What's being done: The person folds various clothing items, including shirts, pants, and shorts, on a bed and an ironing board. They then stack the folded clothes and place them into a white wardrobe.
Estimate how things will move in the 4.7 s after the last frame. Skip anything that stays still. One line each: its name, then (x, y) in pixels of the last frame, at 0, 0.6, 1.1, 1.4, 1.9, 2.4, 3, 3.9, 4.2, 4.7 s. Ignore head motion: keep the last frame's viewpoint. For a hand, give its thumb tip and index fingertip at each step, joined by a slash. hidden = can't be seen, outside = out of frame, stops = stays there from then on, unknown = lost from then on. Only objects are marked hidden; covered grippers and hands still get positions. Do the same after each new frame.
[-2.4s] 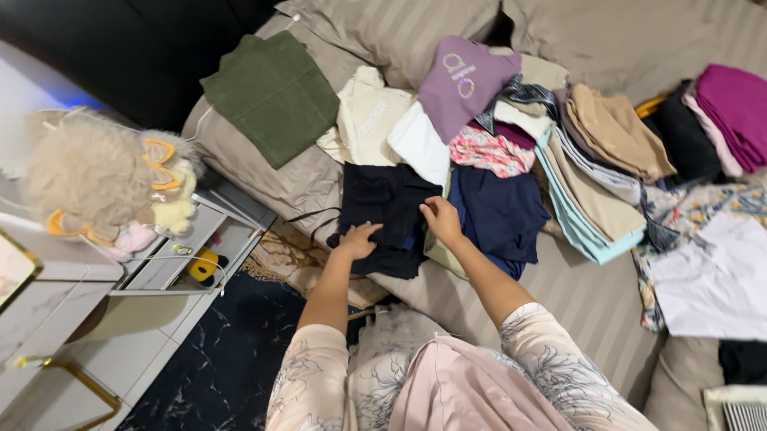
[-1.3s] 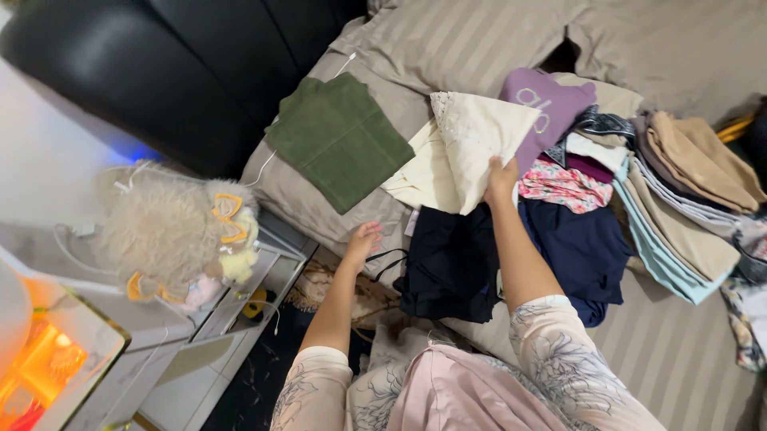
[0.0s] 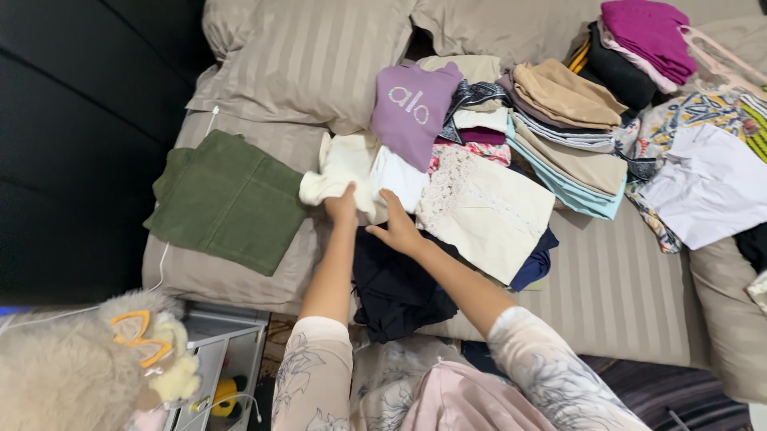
cream trousers: (345, 171) (334, 239) (331, 289) (389, 376) outside outside outside outside outside outside
left hand: (353, 183)/(343, 183) (327, 246)/(328, 230) (332, 268)/(341, 256) (359, 280)/(370, 265) (528, 349)/(540, 335) outside outside outside outside outside
right hand: (373, 227)/(385, 194) (342, 242)/(329, 219) (331, 328)/(312, 299) (368, 399)/(362, 360) outside/(602, 395) outside outside outside outside outside

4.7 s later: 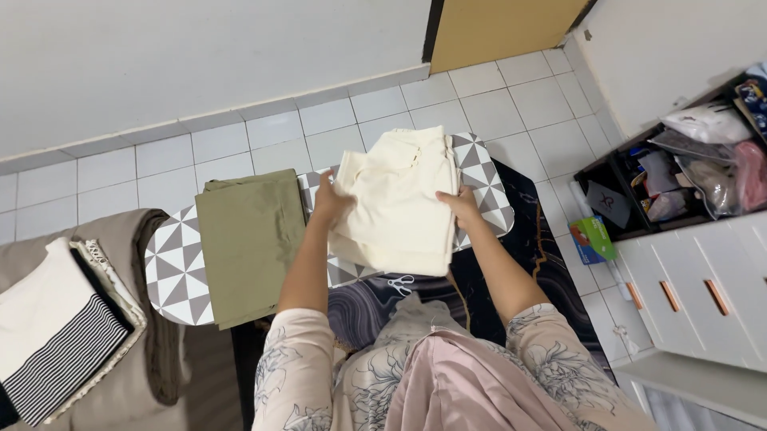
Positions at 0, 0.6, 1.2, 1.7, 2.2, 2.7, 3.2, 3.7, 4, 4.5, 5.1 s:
cream trousers: (395, 201) (394, 212) (383, 217) (360, 204) (347, 206) (349, 206) (341, 215) (342, 219) (325, 222) (296, 227) (297, 228)
left hand: (354, 201)/(332, 172) (405, 196)/(390, 184) (348, 191)/(335, 181) (234, 215)/(215, 201) (210, 263)/(186, 274) (366, 234)/(366, 231) (384, 237)/(362, 222) (410, 270)/(379, 233) (412, 262)/(385, 237) (336, 265)/(350, 255) (322, 276)/(309, 288)
right hand: (437, 195)/(444, 192) (440, 167)/(445, 162) (419, 181)/(425, 170) (488, 186)/(497, 182) (388, 227)/(401, 214) (397, 230)/(401, 223) (438, 215)/(442, 210) (461, 206)/(462, 198) (404, 177)/(408, 155) (324, 225)/(327, 207) (349, 217)/(350, 214)

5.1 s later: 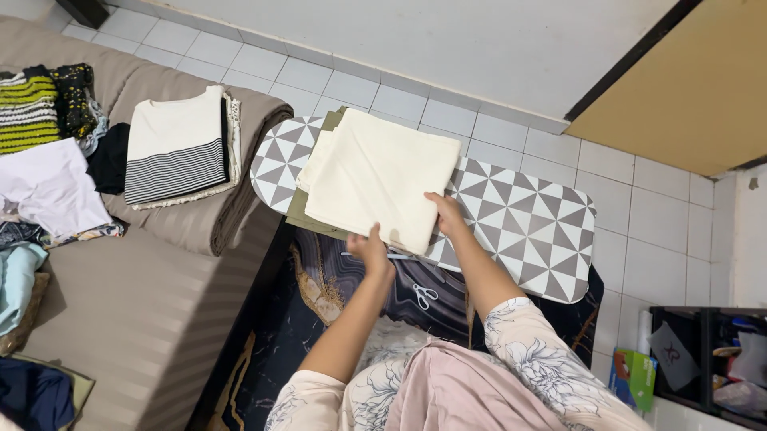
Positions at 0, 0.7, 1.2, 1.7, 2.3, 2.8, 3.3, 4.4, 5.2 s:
cream trousers: (381, 177) (383, 182) (238, 217) (188, 238) (177, 119) (245, 158) (239, 156) (232, 156) (238, 156)
left hand: (379, 225)/(362, 230) (321, 186)/(347, 182) (174, 233)/(211, 207) (109, 254)/(146, 225) (68, 158)/(104, 135) (154, 178)/(155, 184) (147, 186)/(145, 190) (127, 200)/(132, 202) (82, 256)/(85, 253)
right hand: (427, 193)/(427, 193) (347, 204)/(346, 186) (190, 302)/(169, 279) (183, 232)/(188, 227) (181, 107)/(183, 98) (240, 143)/(246, 143) (240, 150)/(249, 152) (225, 154)/(232, 158) (192, 180)/(215, 162)

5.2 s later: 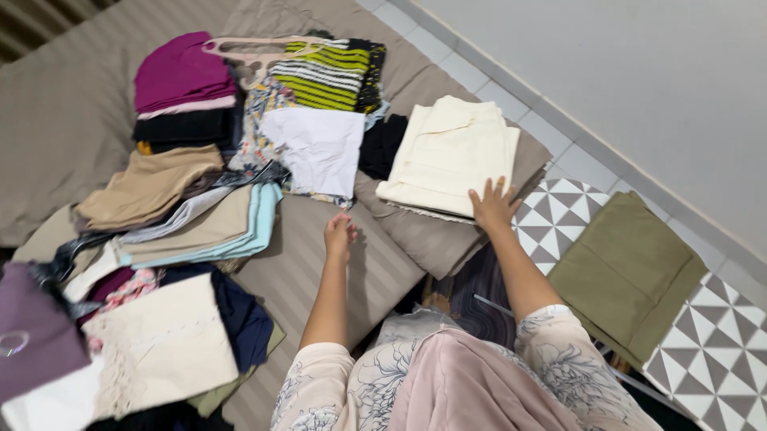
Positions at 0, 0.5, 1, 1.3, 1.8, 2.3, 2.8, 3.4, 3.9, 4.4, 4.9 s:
cream lace-trimmed blouse: (162, 345) (162, 345) (162, 345) (162, 345) (162, 345) (162, 340) (145, 360) (259, 312) (358, 211) (446, 129) (440, 143)
left hand: (345, 215)/(344, 211) (294, 276)/(293, 270) (248, 382)/(247, 372) outside/(203, 430) outside outside outside (243, 329)/(256, 317) (344, 211)/(360, 201) (377, 137)/(396, 147) (393, 169)/(390, 170)
right hand: (471, 191)/(492, 178) (421, 200)/(437, 183) (348, 242)/(355, 221) (285, 281)/(288, 258) (193, 355)/(202, 336) (153, 363)/(159, 348) (96, 423)/(81, 407) (296, 308)/(311, 287) (410, 218)/(409, 193) (478, 156)/(484, 143) (478, 166)/(479, 169)

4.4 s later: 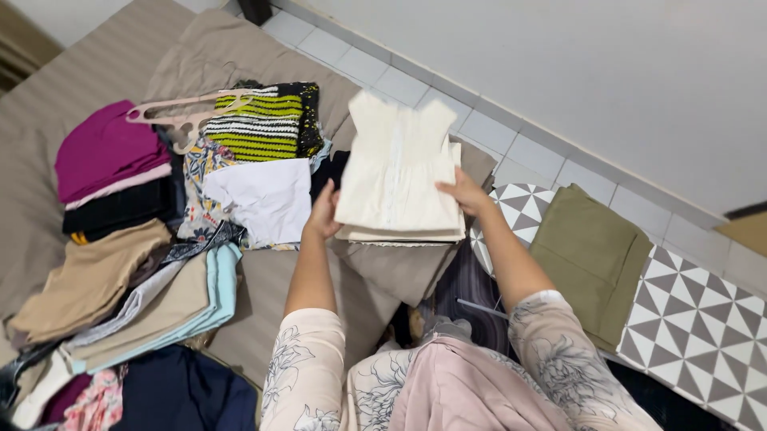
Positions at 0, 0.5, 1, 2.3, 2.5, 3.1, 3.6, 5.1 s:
cream lace-trimmed blouse: (399, 165) (396, 177) (394, 181) (421, 186) (421, 186) (421, 186) (421, 186) hidden
light olive folded garment: (590, 261) (590, 261) (590, 261) (570, 233) (565, 240) (533, 217) (413, 169) (392, 181)
left hand: (334, 184)/(355, 189) (357, 209)/(355, 211) (354, 223)/(352, 219) (524, 236)/(511, 226) (531, 237)/(517, 227) (507, 214)/(507, 192) (378, 188)/(371, 170) (267, 315)/(262, 309)
right hand: (436, 185)/(439, 170) (439, 191)/(441, 193) (440, 197)/(445, 201) (603, 261)/(636, 274) (603, 267)/(619, 273) (568, 240)/(582, 226) (457, 181)/(464, 162) (346, 242)/(354, 221)

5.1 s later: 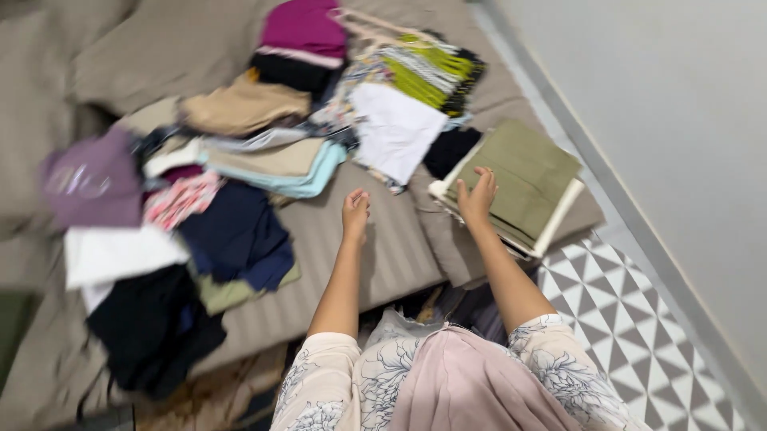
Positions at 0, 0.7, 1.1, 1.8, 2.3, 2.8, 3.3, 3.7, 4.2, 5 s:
dark green folded shirt: (12, 335) (12, 335) (12, 335) (12, 335) outside outside outside (102, 288) (326, 210) (544, 148)
left hand: (366, 197)/(362, 192) (147, 313)/(147, 307) (32, 397)/(40, 391) outside outside outside outside (33, 347)/(0, 326) (286, 232)/(277, 206) (504, 135)/(505, 117)
right hand: (458, 184)/(476, 171) (222, 239)/(223, 223) (110, 295)/(111, 281) outside/(8, 272) (1, 285)/(8, 272) outside (17, 353)/(7, 323) (132, 298)/(132, 266) (356, 239)/(365, 218) (573, 176)/(593, 165)

